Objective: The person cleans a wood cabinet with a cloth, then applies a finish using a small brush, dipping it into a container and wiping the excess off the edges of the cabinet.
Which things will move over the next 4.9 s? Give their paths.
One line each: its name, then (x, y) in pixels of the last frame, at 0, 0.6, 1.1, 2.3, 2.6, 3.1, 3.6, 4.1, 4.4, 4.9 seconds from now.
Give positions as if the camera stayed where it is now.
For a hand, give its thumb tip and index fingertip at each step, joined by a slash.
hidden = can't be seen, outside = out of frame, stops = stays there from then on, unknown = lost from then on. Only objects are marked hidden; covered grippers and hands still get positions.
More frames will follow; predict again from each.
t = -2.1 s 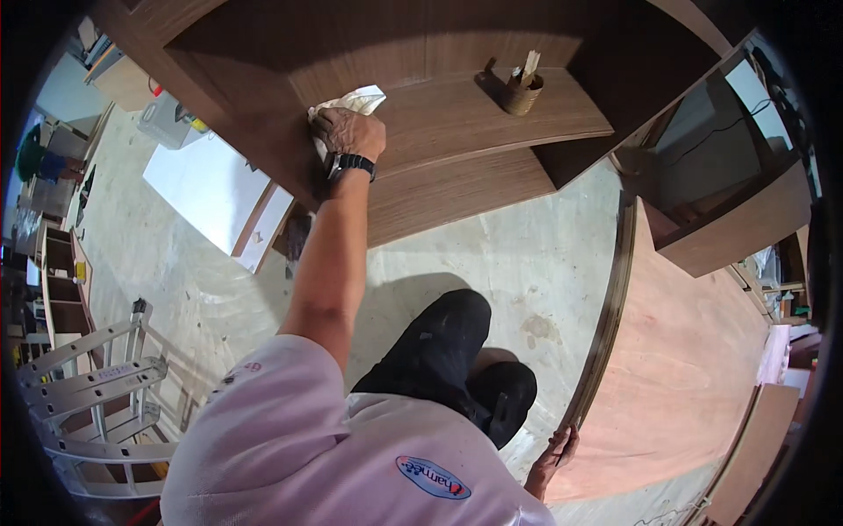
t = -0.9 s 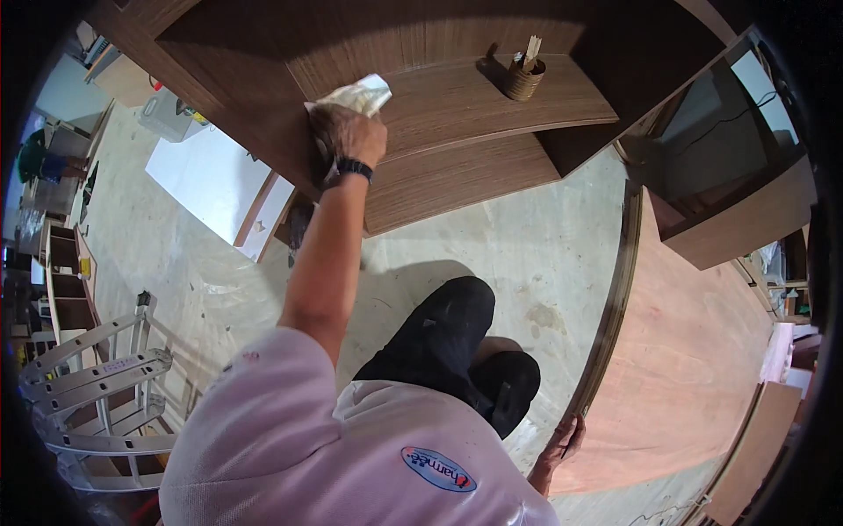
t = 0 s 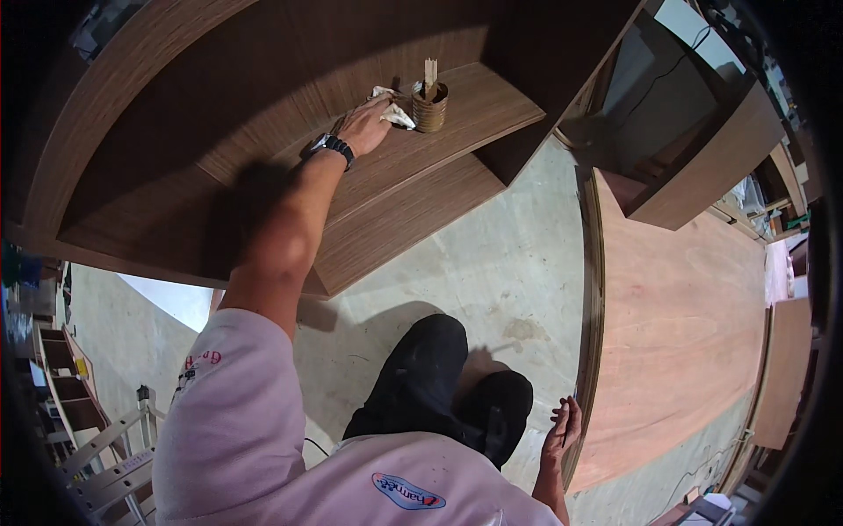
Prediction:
stained white cloth: (391, 110) (284, 160) (285, 176) (350, 212) (414, 137) (490, 78) (375, 111) (490, 75) (519, 101) (542, 126)
small brown container with wooden sticks: (429, 107) (429, 107) (429, 107) (314, 144) stops
thin black and blue paintbrush: (566, 423) (596, 342) (483, 111) (342, 127) (472, 267) (589, 415) (595, 386) (594, 405) (595, 412) (590, 414)
left hand: (387, 120)/(390, 98) (298, 173)/(275, 160) (302, 195)/(268, 177) (371, 243)/(353, 202) (420, 157)/(405, 132) (490, 85)/(481, 73) (386, 119)/(363, 105) (496, 81)/(486, 74) (514, 101)/(514, 94) (534, 116)/(536, 112)
right hand: (568, 405)/(570, 397) (608, 327)/(595, 309) (446, 139)/(477, 104) (340, 164)/(361, 113) (534, 195)/(559, 160) (572, 410)/(590, 404) (580, 383)/(598, 373) (582, 396)/(599, 389) (581, 407)/(600, 397) (576, 410)/(596, 399)

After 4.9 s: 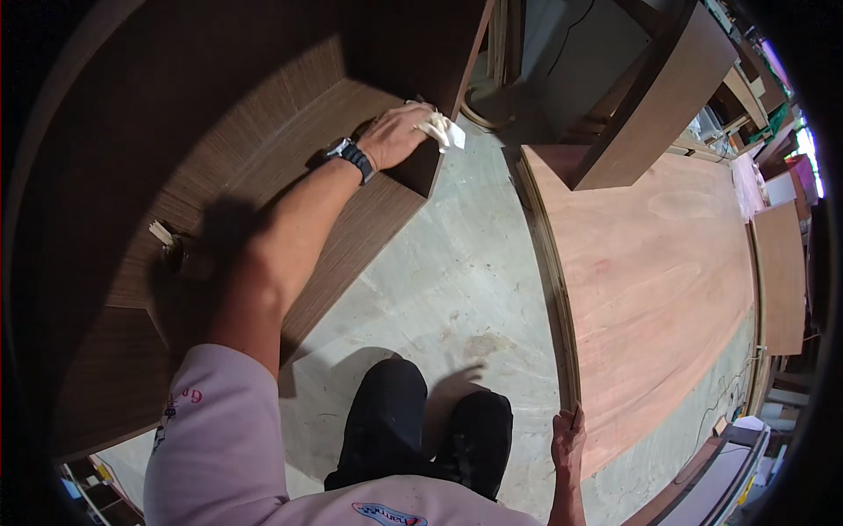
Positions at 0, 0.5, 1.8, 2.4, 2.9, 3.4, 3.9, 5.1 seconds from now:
stained white cloth: (436, 128) (426, 120) (385, 109) (378, 110) (382, 105) (387, 108) (324, 95) (426, 232)
thin black and blue paintbrush: (574, 418) (569, 419) hidden hidden hidden hidden hidden (579, 393)
left hand: (423, 120)/(427, 112) (407, 116)/(417, 107) (398, 122)/(415, 116) (396, 127)/(413, 115) (393, 126)/(413, 115) (400, 125)/(420, 112) (357, 110)/(364, 99) (420, 201)/(441, 192)
right hand: (558, 418)/(578, 400) (552, 421)/(573, 404) (549, 384)/(565, 366) (547, 377)/(561, 360) (549, 377)/(563, 359) (552, 380)/(565, 361) (551, 375)/(563, 357) (561, 393)/(571, 378)

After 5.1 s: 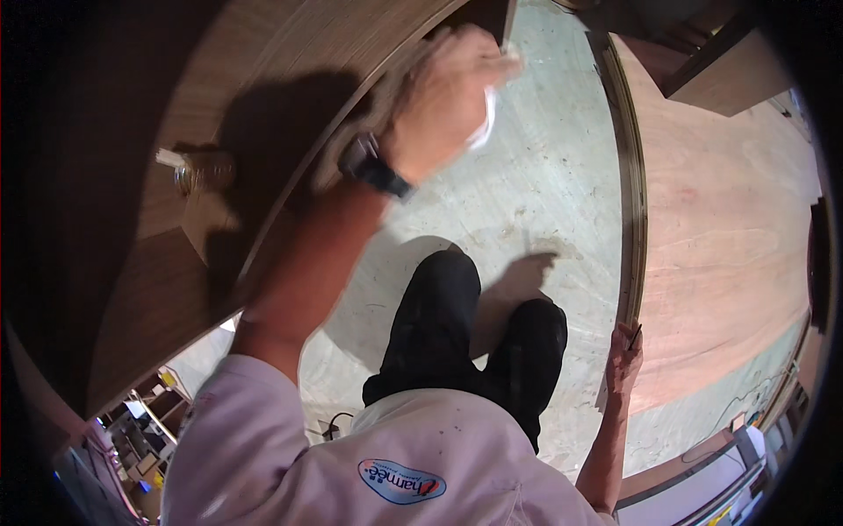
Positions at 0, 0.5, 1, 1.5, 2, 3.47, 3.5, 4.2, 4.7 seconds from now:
stained white cloth: (483, 116) (364, 300) (365, 318) (359, 305) (358, 310) (336, 306) (333, 309) outside outside
thin black and blue paintbrush: (634, 338) (614, 374) (604, 397) (595, 401) (584, 382) (592, 357) (582, 359) (579, 371) (619, 342)
left hand: (474, 76)/(504, 66) (358, 282)/(363, 271) (347, 298)/(357, 295) (326, 293)/(347, 286) (327, 291)/(348, 288) (307, 296)/(337, 285) (308, 298)/(337, 286) outside outside
right hand: (616, 331)/(631, 317) (599, 369)/(614, 356) (588, 394)/(605, 384) (582, 396)/(597, 387) (580, 374)/(592, 362) (577, 360)/(586, 354) (575, 363)/(583, 358) (568, 372)/(575, 368) (606, 345)/(611, 340)

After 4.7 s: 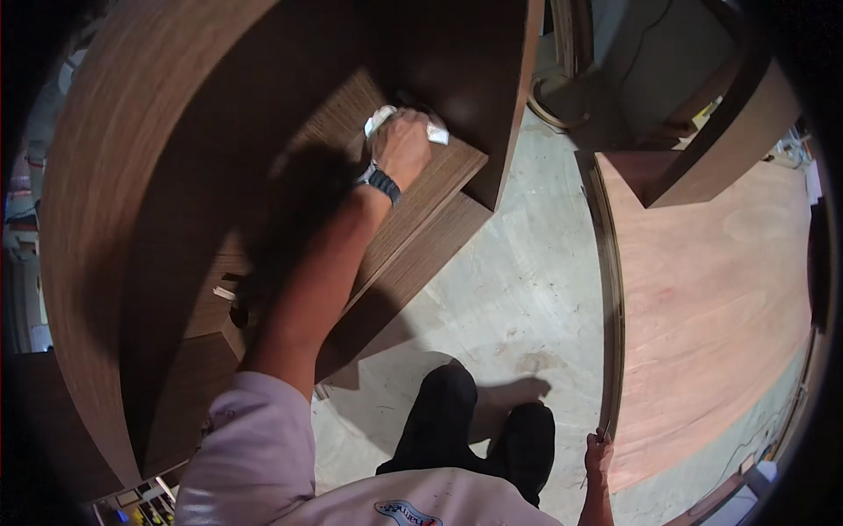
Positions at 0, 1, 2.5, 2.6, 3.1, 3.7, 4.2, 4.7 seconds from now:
stained white cloth: (406, 126) (380, 136) (307, 458) (278, 465) (289, 475) (325, 447) (322, 437) (379, 460)
thin black and blue paintbrush: (605, 433) (636, 431) outside outside hidden (56, 348) (46, 374) (46, 374)
left hand: (420, 133)/(426, 126) (398, 143)/(398, 122) (307, 454)/(302, 447) (280, 461)/(273, 455) (295, 474)/(287, 469) (333, 447)/(326, 442) (338, 439)/(328, 429) (393, 465)/(376, 455)
right hand: (592, 437)/(597, 432) (626, 421)/(633, 414) outside/(543, 522) outside unknown

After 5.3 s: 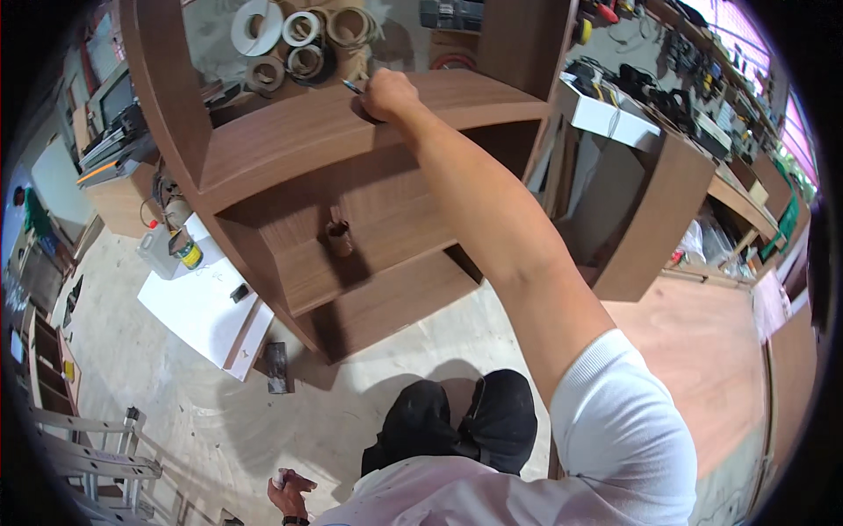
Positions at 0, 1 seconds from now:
stained white cloth: (283, 480) (290, 433)
left hand: (294, 476)/(290, 476) (277, 432)/(278, 423)
right hand: (366, 101)/(374, 92) (383, 72)/(388, 69)

